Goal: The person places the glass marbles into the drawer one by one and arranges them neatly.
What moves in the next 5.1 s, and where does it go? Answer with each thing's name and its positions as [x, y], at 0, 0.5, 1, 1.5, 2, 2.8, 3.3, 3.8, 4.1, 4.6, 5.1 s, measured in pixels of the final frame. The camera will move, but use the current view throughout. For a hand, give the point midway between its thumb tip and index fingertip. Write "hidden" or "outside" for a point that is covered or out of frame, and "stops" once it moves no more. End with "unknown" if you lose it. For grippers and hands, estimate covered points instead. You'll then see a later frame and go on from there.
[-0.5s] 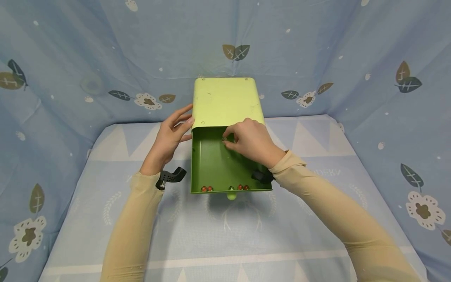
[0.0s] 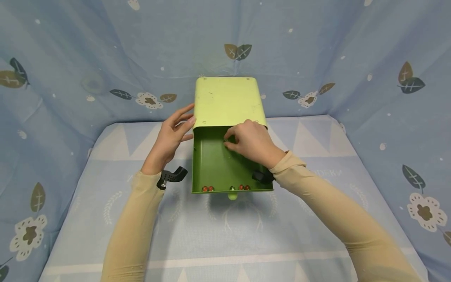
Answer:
green glass marble: [225, 140] [226, 141] [217, 189] stops
right hand: [223, 142] [223, 143] [226, 141] [235, 136] [258, 116] [284, 115] [288, 128] [287, 150] [287, 156] [286, 161] [286, 163]

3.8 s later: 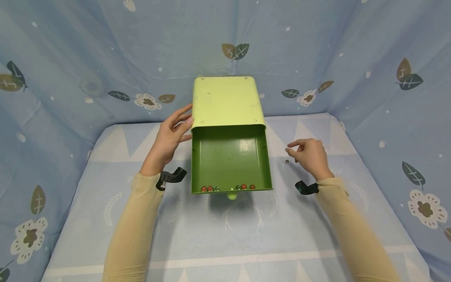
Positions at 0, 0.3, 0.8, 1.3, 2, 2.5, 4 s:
dark glass marble: [287, 161] [287, 161] [286, 161] [286, 162] [285, 162] [281, 158] [237, 137]
right hand: [286, 149] [286, 155] [285, 160] [285, 162] [284, 163] [280, 158] [237, 137]

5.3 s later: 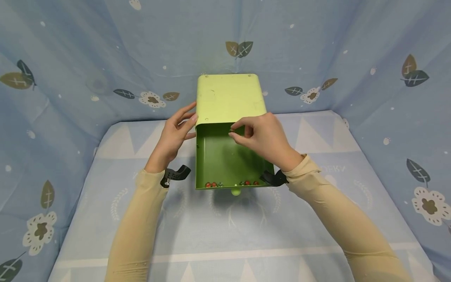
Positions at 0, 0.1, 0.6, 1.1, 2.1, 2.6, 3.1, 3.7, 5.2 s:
dark glass marble: [231, 131] [230, 131] [231, 131] [227, 132] [222, 136] [221, 139] [220, 141] [218, 142] hidden
right hand: [229, 133] [229, 134] [228, 134] [225, 135] [220, 139] [219, 141] [218, 143] [218, 143] [241, 146]

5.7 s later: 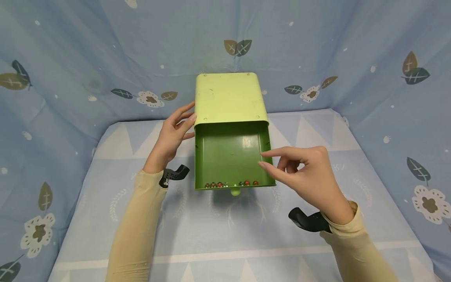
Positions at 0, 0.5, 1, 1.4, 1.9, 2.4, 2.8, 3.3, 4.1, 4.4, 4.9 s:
green plastic drawer: [234, 157] [234, 157] [234, 157] [234, 157] [234, 157] [234, 157] [233, 157] [234, 157] [233, 154] [233, 150] [233, 143]
right hand: [260, 164] [267, 176] [264, 190] [253, 201] [237, 202] [231, 200] [230, 200] [231, 198] [231, 191] [230, 184] [229, 170]

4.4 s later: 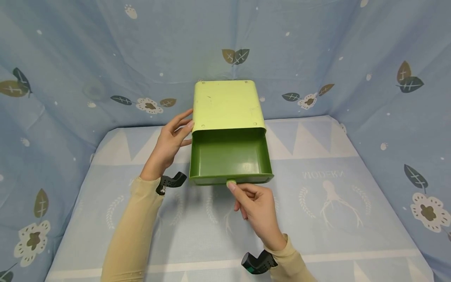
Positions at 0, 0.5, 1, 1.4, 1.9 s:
green plastic drawer: [230, 156] [230, 149] [230, 144] [229, 140] [229, 137]
right hand: [227, 190] [227, 176] [226, 162] [225, 152] [225, 146]

